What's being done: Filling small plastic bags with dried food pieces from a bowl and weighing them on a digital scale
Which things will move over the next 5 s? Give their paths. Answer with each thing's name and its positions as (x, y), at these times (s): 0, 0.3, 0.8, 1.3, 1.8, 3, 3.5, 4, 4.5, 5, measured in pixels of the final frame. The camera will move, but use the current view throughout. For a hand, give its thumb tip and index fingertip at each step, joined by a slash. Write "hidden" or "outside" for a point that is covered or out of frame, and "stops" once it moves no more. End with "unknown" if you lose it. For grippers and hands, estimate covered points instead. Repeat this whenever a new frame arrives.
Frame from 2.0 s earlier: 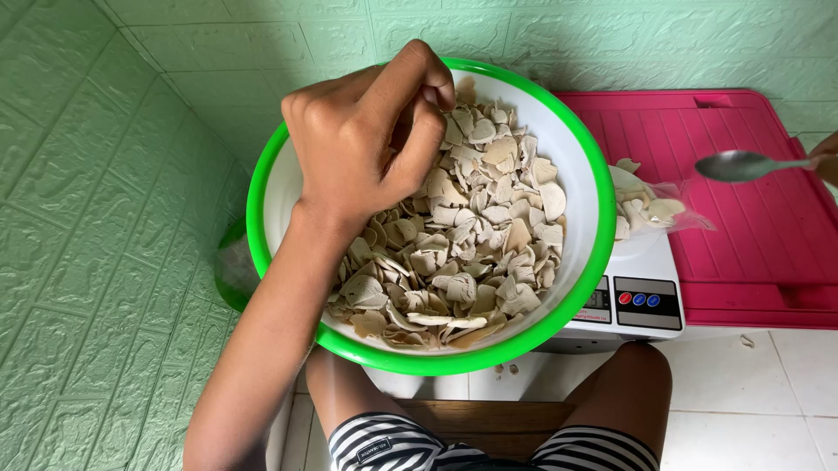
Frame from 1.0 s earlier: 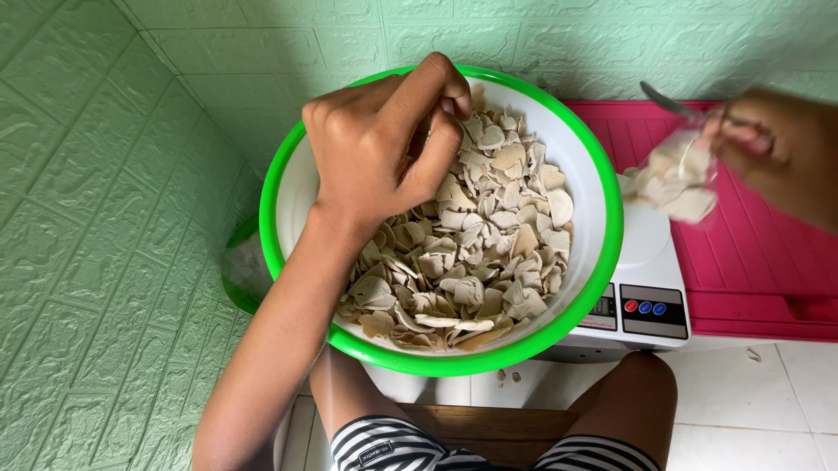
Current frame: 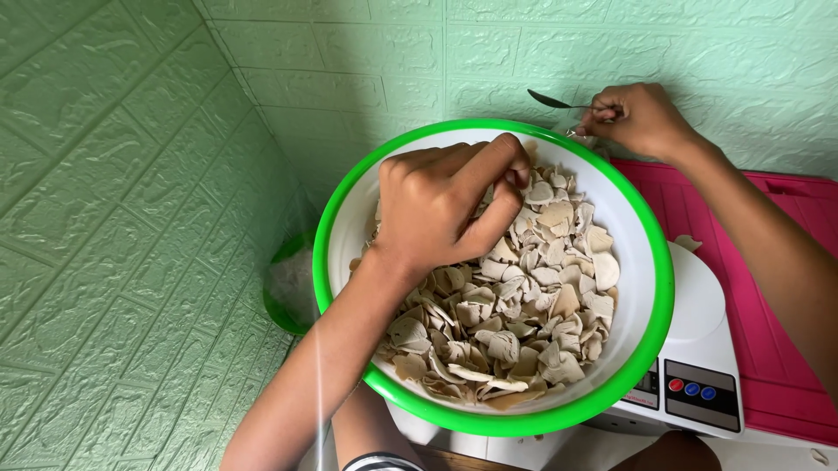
metal spoon: (571, 106) (581, 101) (511, 117) (447, 132) (455, 130) (411, 177) (492, 149) (518, 166) (576, 187) (568, 233)
small clear plastic bag: hidden hidden hidden hidden hidden (246, 119) (466, 113) (500, 141) (467, 135) (457, 139)
left hand: (498, 166)/(519, 172) (496, 170)/(517, 182) (332, 109)/(392, 136) (302, 267)/(314, 279) (354, 296)/(310, 281) (272, 129)/(277, 110) (480, 185)/(432, 97) (485, 85)/(465, 52) (435, 82)/(435, 79) (409, 87)/(424, 87)
right hand: (586, 128)/(611, 130) (596, 123)/(630, 124) (447, 113)/(465, 112) (462, 138)/(470, 138) (468, 134)/(476, 136) (449, 189)/(436, 187) (527, 175)/(524, 155) (561, 204)/(537, 171) (638, 207)/(597, 191) (602, 233)/(588, 226)

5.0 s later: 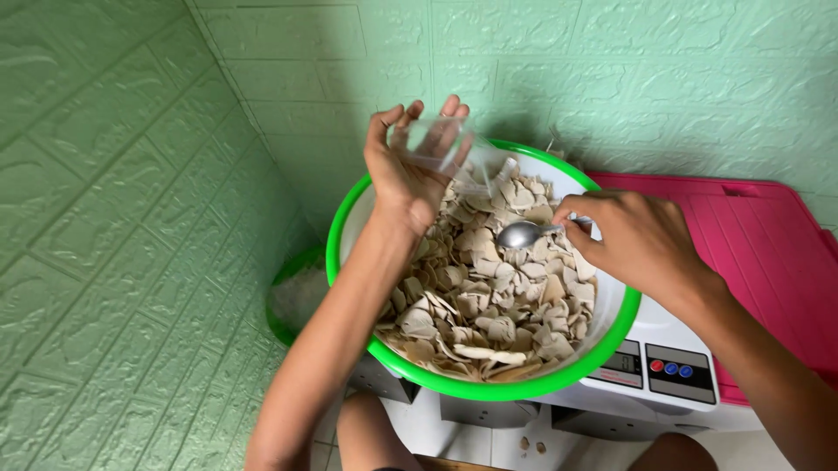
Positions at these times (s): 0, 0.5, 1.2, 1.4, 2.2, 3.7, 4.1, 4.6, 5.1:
metal spoon: (543, 229) (513, 243) (540, 255) (540, 239) (538, 162) (529, 293) (526, 299) hidden hidden
small clear plastic bag: (445, 152) (441, 162) (451, 169) (455, 171) (432, 167) (439, 161) (443, 163) stops
left hand: (403, 111)/(416, 110) (403, 123)/(409, 119) (413, 128)/(423, 127) (417, 130)/(428, 131) (380, 147)/(397, 153) (386, 136)/(406, 142) (392, 136)/(411, 143) stops
right hand: (571, 226)/(560, 222) (539, 229)/(526, 240) (519, 281)/(519, 285) (518, 273)/(512, 280) (550, 159)/(534, 165) (528, 293)/(531, 292) (520, 303)/(526, 303) (539, 308)/(545, 311) (526, 291)/(526, 294)

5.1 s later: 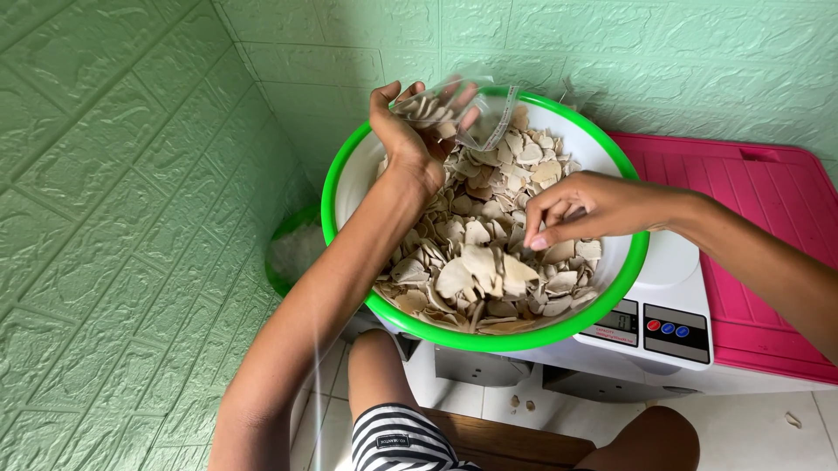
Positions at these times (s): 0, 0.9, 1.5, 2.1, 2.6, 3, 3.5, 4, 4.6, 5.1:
metal spoon: hidden (548, 203) (543, 52) (532, 247) (521, 251) (528, 232) (574, 75) (496, 70) (563, 27) (536, 139)
small clear plastic bag: (457, 113) (455, 112) (460, 109) (451, 100) (453, 103) (457, 112) (464, 104) (472, 101) (532, 110) (497, 68)
left hand: (398, 86)/(419, 90) (388, 92)/(417, 85) (398, 100)/(424, 101) (391, 82)/(411, 87) (396, 85)/(413, 89) (396, 82)/(416, 86) (405, 88)/(428, 89) (425, 83)/(444, 86) (526, 135)/(498, 95) (508, 97)/(482, 81)
right hand: (533, 249)/(533, 253) (565, 204)/(554, 204) (584, 54)/(565, 44) (534, 246)/(532, 247) (525, 251)/(526, 255) (537, 227)/(532, 234) (605, 71)/(592, 74) (486, 126)/(492, 108) (554, 79)/(550, 77) (558, 106)/(542, 118)

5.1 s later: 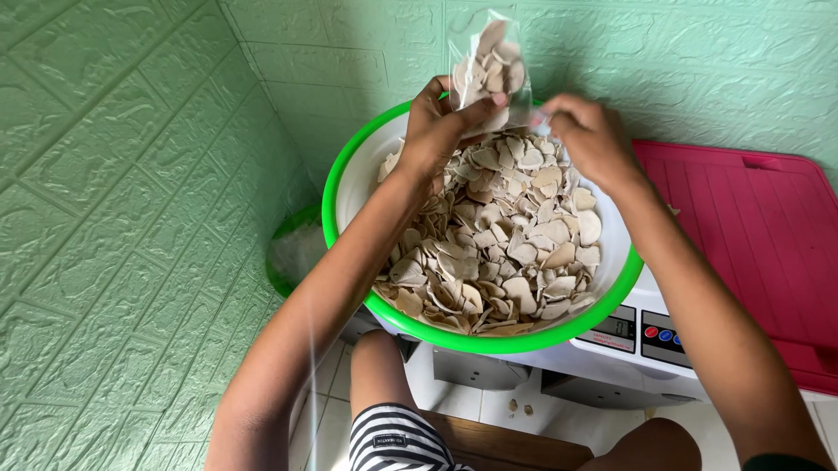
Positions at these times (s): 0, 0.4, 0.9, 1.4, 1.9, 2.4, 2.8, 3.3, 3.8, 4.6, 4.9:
metal spoon: (525, 145) (510, 208) (510, 208) (510, 208) (510, 208) (510, 208) (510, 208) (510, 208) (510, 208) (501, 223) (490, 201)
small clear plastic bag: (488, 75) (501, 76) (530, 97) (536, 105) (555, 114) (695, 115) (700, 231) (680, 245) stops
left hand: (497, 104)/(474, 87) (512, 96)/(499, 65) (517, 115)/(511, 81) (525, 121)/(518, 88) (541, 107)/(526, 92) (548, 111)/(541, 60) (527, 119)/(543, 80) (527, 117)/(547, 91) (532, 114)/(550, 103) (498, 106)/(507, 123) (490, 102)/(504, 118)
right hand: (548, 113)/(533, 125) (539, 124)/(532, 139) (524, 126)/(534, 111) (548, 106)/(539, 104) (573, 83)/(554, 94) (691, 84)/(689, 69) (705, 217)/(700, 205) (755, 251)/(740, 237) (764, 259)/(748, 246) (522, 211)/(526, 215) (518, 187)/(520, 197)

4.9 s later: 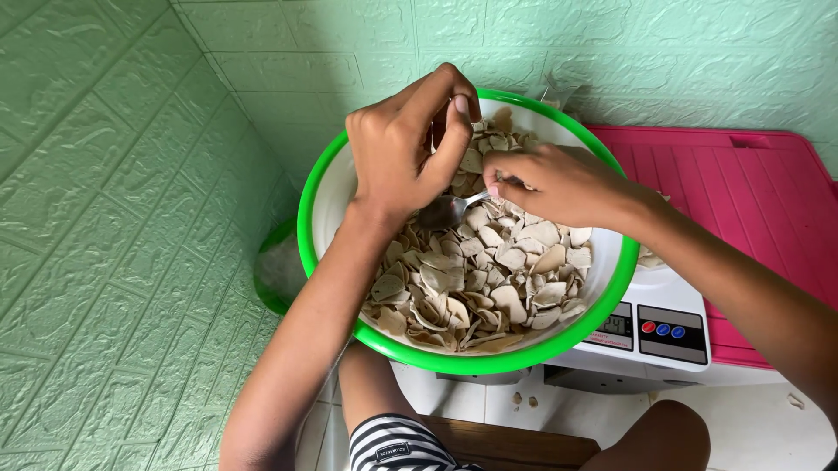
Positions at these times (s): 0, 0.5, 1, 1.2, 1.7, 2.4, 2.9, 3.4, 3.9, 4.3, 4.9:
metal spoon: (467, 201) (445, 200) (431, 195) (426, 193) (376, 204) (384, 194) (550, 161) (788, 223) (750, 229) (757, 164) (523, 231)
left hand: (448, 102)/(465, 117) (446, 100)/(461, 121) (447, 96)/(465, 119) (399, 95)/(441, 95) (252, 113)/(287, 75) (245, 113)/(292, 74) (289, 122)/(336, 86) (359, 161)/(392, 123) (375, 142)/(399, 116) (359, 152)/(405, 116) (388, 118)/(433, 136)
right hand: (496, 185)/(499, 195) (466, 187)/(465, 182) (447, 195)/(452, 196) (443, 179)/(441, 183) (409, 177)/(391, 182) (411, 168)/(397, 183) (591, 159)/(572, 160) (833, 213)/(811, 222) (791, 223)/(782, 232) (794, 171)/(783, 160) (560, 225)/(533, 221)

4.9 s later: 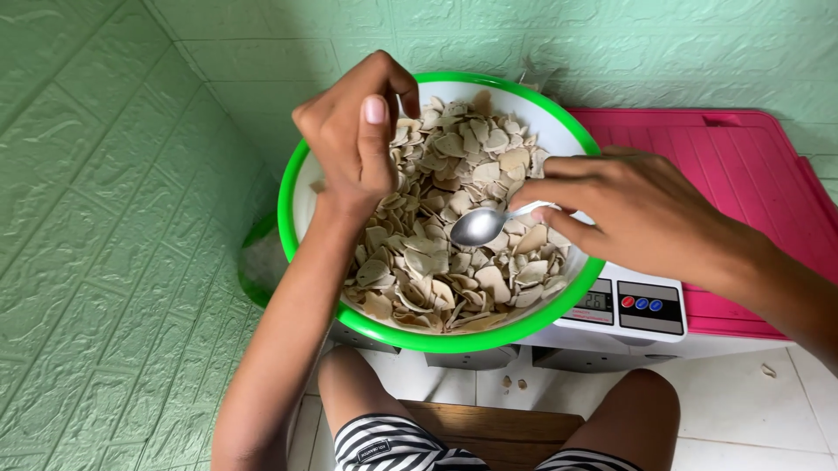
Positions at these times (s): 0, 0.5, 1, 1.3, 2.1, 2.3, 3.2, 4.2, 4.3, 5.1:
metal spoon: (508, 216) (473, 229) (468, 238) (479, 230) (511, 224) (507, 230) (506, 249) (479, 216) (481, 212) (501, 202)
right hand: (544, 208)/(518, 205) (505, 214)/(481, 220) (494, 234)/(474, 234) (497, 228)/(475, 226) (533, 225)/(510, 224) (531, 230)/(506, 230) (530, 243)/(510, 251) (509, 212)/(485, 216) (507, 207)/(478, 208) (527, 195)/(506, 200)

